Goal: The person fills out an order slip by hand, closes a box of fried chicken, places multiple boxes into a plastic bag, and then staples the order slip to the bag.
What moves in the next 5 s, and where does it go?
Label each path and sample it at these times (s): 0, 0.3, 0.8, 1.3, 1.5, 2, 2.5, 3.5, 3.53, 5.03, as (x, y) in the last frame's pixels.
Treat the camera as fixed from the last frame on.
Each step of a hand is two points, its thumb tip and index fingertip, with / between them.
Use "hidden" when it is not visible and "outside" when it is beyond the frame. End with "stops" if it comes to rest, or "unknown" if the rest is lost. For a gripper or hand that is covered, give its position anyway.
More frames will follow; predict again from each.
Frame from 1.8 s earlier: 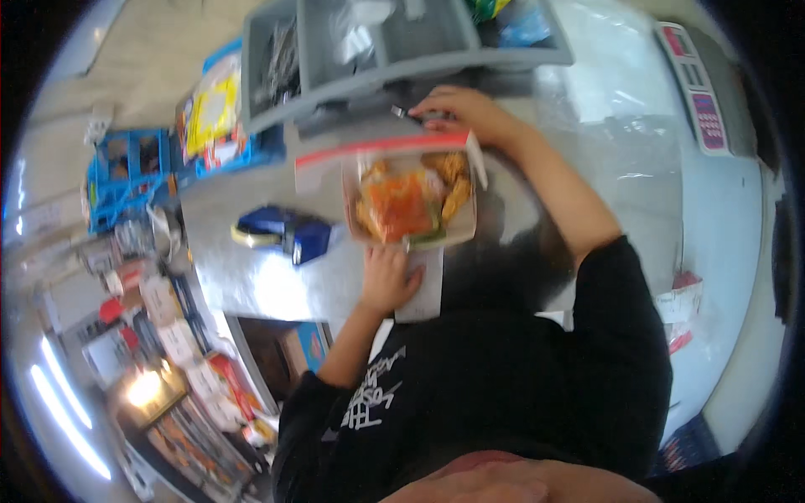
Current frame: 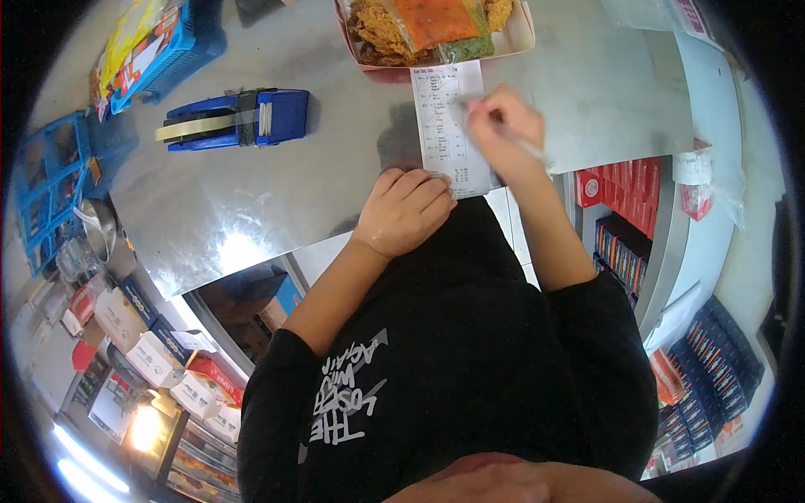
red fried chicken box: (434, 30) (434, 30) (434, 30) (434, 30) (434, 30) (434, 30) (436, 21) (438, 14) (438, 14) (421, 0)
pen: (506, 132) (520, 136) (497, 146) (509, 152) (504, 161) (558, 3) outside stops
left hand: (447, 203)/(446, 196) (447, 200)/(445, 193) (447, 199)/(446, 194) (447, 198)/(446, 191) (448, 201)/(445, 195) (405, 135)/(398, 113) (334, 59)/(336, 43) (410, 82)/(436, 32) (410, 79)/(437, 31) (296, 129)/(264, 124)
right hand: (479, 101)/(487, 110) (490, 109)/(498, 123) (462, 123)/(478, 134) (457, 138)/(475, 149) (464, 149)/(483, 160) (580, 12)/outside (523, 29)/(504, 18) (491, 64)/(455, 33) (491, 64)/(456, 33) (290, 112)/(303, 104)

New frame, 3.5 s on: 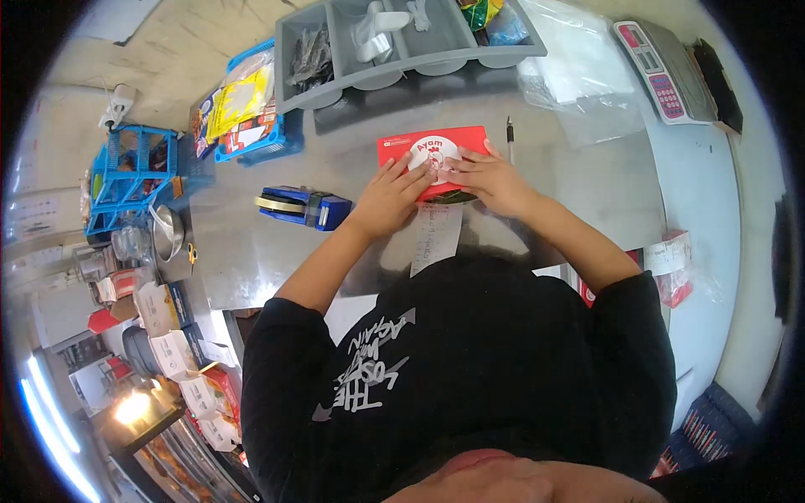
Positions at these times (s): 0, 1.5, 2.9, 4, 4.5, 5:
red fried chicken box: (434, 162) (418, 159) (431, 145) (421, 135) stops
clear plastic bag: hidden hidden hidden hidden (568, 73) (575, 111)
left hand: (415, 205)/(432, 174) (341, 226)/(322, 217) (426, 181)/(446, 160) (493, 194)/(491, 169) (606, 199)/(617, 191) (569, 165)/(570, 169)
right hand: (468, 197)/(444, 176) (339, 215)/(348, 210) (455, 175)/(468, 176) (614, 99)/(610, 98) (565, 78)/(567, 72) (568, 111)/(567, 112)

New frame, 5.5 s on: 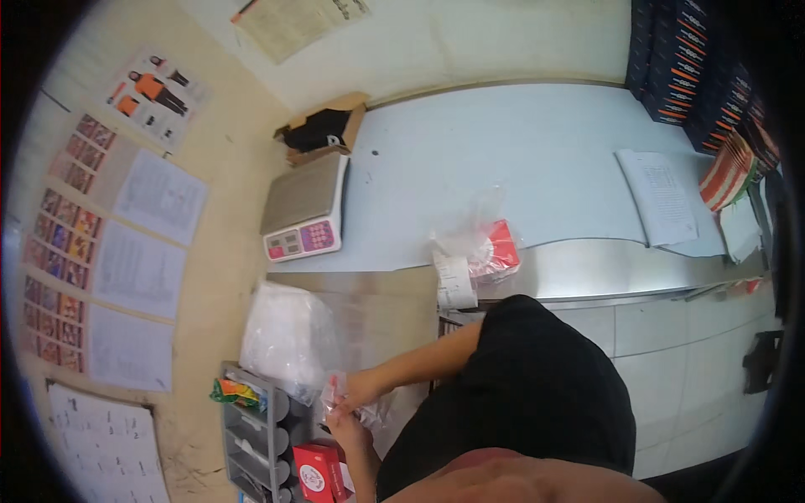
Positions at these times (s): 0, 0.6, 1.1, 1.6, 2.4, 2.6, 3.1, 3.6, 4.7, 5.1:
clear plastic bag: (350, 400) (348, 469) outside outside outside outside outside (473, 448) (492, 377) (409, 461)
left hand: (328, 408)/(325, 398) outside outside outside outside outside outside (459, 495)/(450, 502) (454, 420)/(451, 419) (422, 454)/(430, 453)
right hand: (341, 415)/(333, 404) (378, 390)/(361, 394) (415, 499)/(404, 497) outside outside outside (452, 478)/(454, 470) (471, 404)/(486, 390) (520, 326)/(508, 323) (452, 381)/(421, 383)

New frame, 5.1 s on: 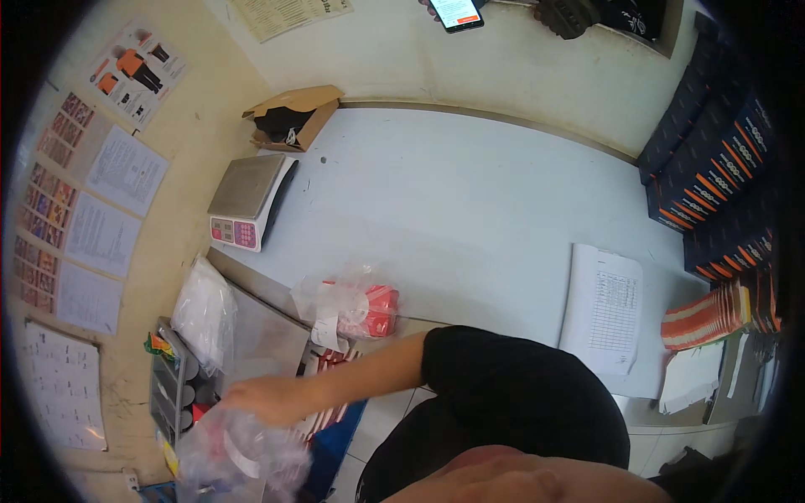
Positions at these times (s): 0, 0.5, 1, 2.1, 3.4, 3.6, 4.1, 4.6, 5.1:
white order slip: (241, 458) (241, 458) (241, 458) (241, 458) (241, 458) (241, 458) (241, 458) (241, 458) (257, 441)
clear plastic bag: (243, 455) hidden hidden (360, 441) hidden hidden (357, 463) outside outside
bagged red box with receipt: (353, 308) (353, 308) (350, 312) (367, 320) (527, 61) (553, 56) (566, 50) hidden hidden
left hand: (271, 451)/(281, 453) (304, 436)/(311, 438) (315, 430)/(321, 432) (369, 474)/(367, 474) (337, 368)/(334, 370) (333, 375)/(331, 376) (338, 499)/(342, 495) outside (227, 450)/(227, 451)
right hand: (267, 419)/(243, 412) (371, 412)/(368, 410) (375, 328)/(368, 329) (376, 325)/(367, 321) (533, 11)/(529, 24) (559, 12)/(555, 28) (539, 46)/(543, 48) unknown

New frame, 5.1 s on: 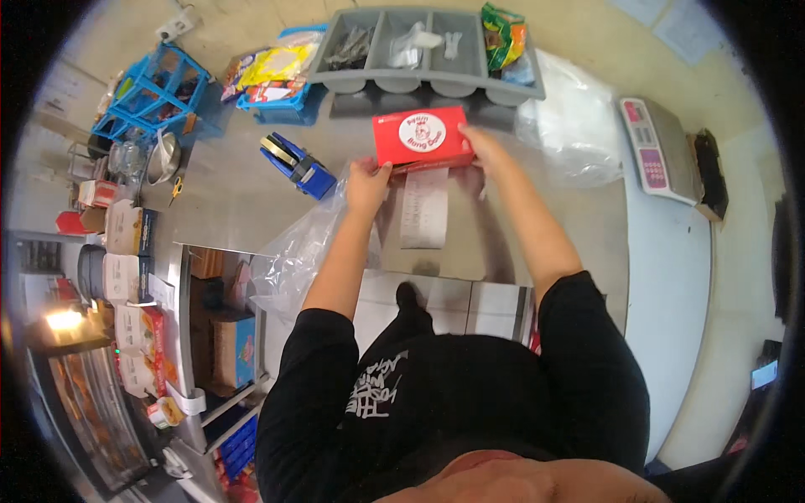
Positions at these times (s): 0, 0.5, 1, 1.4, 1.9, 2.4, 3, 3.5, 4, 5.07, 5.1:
red fried chicken box: (423, 138) (430, 122) (341, 245) (334, 305) (381, 215) (358, 218) (395, 158) (381, 168) (380, 158) (361, 212) (360, 213)
white order slip: (425, 207) (425, 198) (454, 176) (443, 183) (434, 160) (424, 150) stops
clear plastic bag: (306, 251) (308, 245) (385, 272) (380, 297) (405, 230) (370, 216) (382, 135) (357, 159) (367, 135) (362, 237) (361, 238)
bunch of clear plastic gloves: (410, 47) (410, 47) (410, 47) (410, 47) (410, 47) (410, 47) (410, 47) (410, 47) outside (372, 30) (372, 30)
left hand: (383, 161)/(373, 157) (302, 174)/(311, 172) (538, 308)/(542, 273) (335, 286)/(323, 264) (369, 294)/(363, 281) (270, 210)/(279, 214) (237, 203)/(222, 165) (197, 246)/(186, 218) (261, 193)/(249, 149) (275, 301)/(225, 215) (270, 301)/(223, 213)
right hand: (461, 129)/(461, 134) (460, 132)/(458, 122) (415, 253)/(384, 230) (402, 283)/(359, 238) (409, 220)/(404, 220) (445, 273)/(472, 245) outside (417, 27)/(420, 22) outside (411, 266)/(412, 258) (414, 263)/(413, 254)

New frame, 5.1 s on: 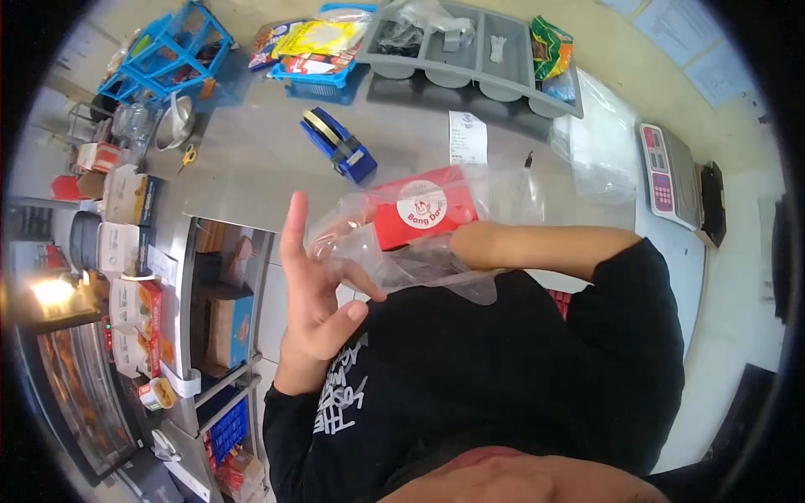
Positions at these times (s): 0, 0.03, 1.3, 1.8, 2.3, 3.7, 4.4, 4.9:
red fried chicken box: (423, 207) (421, 208) (421, 237) (443, 252) (434, 241) (396, 216) (386, 212) (400, 214)
clear plastic bag: (421, 233) (421, 233) (451, 251) (496, 275) (469, 257) (382, 237) (378, 227) (374, 249)
left hand: (369, 301)/(294, 197) (362, 301)/(291, 195) (412, 275)/(421, 228) (471, 314)/(486, 298) (466, 259)/(480, 237) (401, 226)/(390, 216) (400, 222)/(395, 212) (394, 246)/(399, 227)
right hand: (448, 262)/(447, 254) (452, 259)/(448, 250) (443, 248)/(443, 225) (396, 248)/(390, 246) (478, 165)/(465, 154) (513, 45)/(520, 47) (412, 216)/(413, 214) (382, 254)/(365, 227)

